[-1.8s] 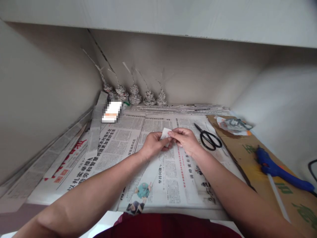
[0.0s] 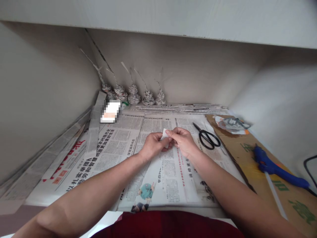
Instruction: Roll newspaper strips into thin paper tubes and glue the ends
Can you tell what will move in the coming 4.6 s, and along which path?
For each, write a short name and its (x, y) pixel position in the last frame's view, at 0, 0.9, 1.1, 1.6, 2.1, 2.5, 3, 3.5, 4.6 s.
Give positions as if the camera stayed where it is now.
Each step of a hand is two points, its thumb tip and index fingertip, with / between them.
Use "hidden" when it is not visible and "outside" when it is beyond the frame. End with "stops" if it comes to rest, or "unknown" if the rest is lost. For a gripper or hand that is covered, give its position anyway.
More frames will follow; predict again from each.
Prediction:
left hand: (173, 137)/(173, 142) (174, 138)/(175, 144) (174, 138)/(175, 143) (177, 142)/(176, 147) (176, 142)/(176, 149) (176, 142)/(178, 147) (177, 144)/(177, 153) stops
right hand: (167, 130)/(174, 136) (167, 132)/(172, 137) (167, 134)/(168, 136) (167, 133)/(171, 137) (169, 132)/(173, 137) (167, 135)/(171, 139) (170, 133)/(172, 137) (170, 130)/(170, 131) (170, 132)/(169, 134)

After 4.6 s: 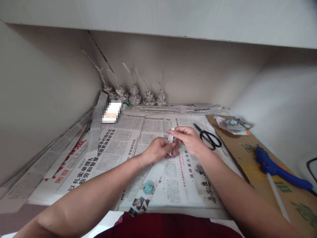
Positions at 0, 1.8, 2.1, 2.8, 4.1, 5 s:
left hand: (179, 143)/(178, 153) (176, 139)/(178, 146) (175, 140)/(179, 146) (180, 145)/(179, 151) stops

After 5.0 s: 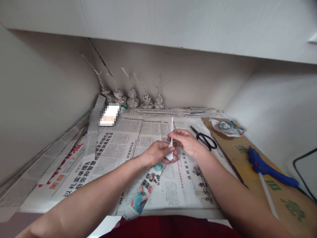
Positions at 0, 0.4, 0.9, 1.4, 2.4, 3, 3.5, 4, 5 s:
newspaper strip (paper tube): (160, 166) (160, 165) (162, 165) (163, 162) (169, 159) (171, 166) (172, 170) (172, 169) (171, 163)
left hand: (178, 148)/(178, 155) (177, 147)/(177, 155) (178, 147)/(179, 155) (178, 146)/(178, 154) (179, 149)/(179, 157) (182, 159)/(181, 168) (182, 165)/(180, 173) (184, 163)/(180, 171) (182, 156)/(180, 164)
right hand: (171, 134)/(171, 137) (171, 134)/(166, 137) (170, 136)/(170, 139) (170, 135)/(168, 139) (172, 134)/(173, 137) (184, 122)/(176, 123) (191, 118)/(190, 122) (191, 119)/(188, 120) (183, 126)/(178, 129)

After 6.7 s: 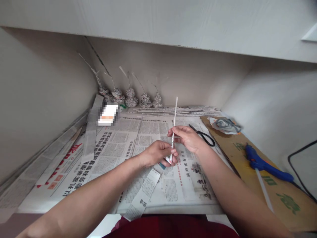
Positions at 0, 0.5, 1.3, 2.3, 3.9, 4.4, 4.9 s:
newspaper strip (paper tube): (170, 158) (170, 157) (170, 156) (171, 155) (170, 151) stops
right hand: (173, 129)/(170, 133) (171, 134)/(170, 136) (171, 132)/(172, 136) (170, 135)/(168, 137) (222, 124)/(223, 126) (220, 127)/(219, 126) (188, 118)/(185, 118)

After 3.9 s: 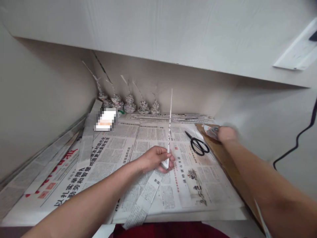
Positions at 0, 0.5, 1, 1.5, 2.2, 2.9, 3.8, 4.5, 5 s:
newspaper strip (paper tube): (168, 157) (168, 156) (168, 155) (172, 153) (172, 153) (171, 150) (173, 148) (173, 146) (173, 142)
left hand: (174, 154)/(175, 161) (176, 154)/(176, 161) (175, 155)/(176, 161) (179, 163)/(175, 169) (178, 161)/(176, 168) (178, 161)/(177, 166) (178, 161)/(177, 167) (178, 161)/(176, 167) (177, 160)/(176, 165)
right hand: (216, 132)/(217, 133) (213, 134)/(213, 134) (184, 126)/(182, 125) (175, 130)/(174, 134) (172, 134)/(171, 136) (171, 136)/(171, 140) (172, 136)/(171, 138) (173, 135)/(171, 137) (172, 138)/(168, 139)

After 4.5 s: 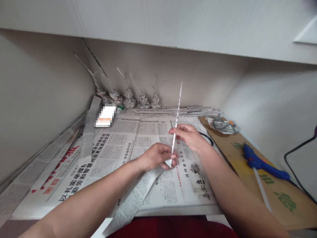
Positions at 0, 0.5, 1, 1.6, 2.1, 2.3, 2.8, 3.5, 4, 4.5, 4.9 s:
newspaper strip (paper tube): (174, 141) (174, 136) (175, 128) (175, 122) (178, 118) (177, 113) (174, 111) (176, 114) (178, 113) (181, 113) (181, 113)

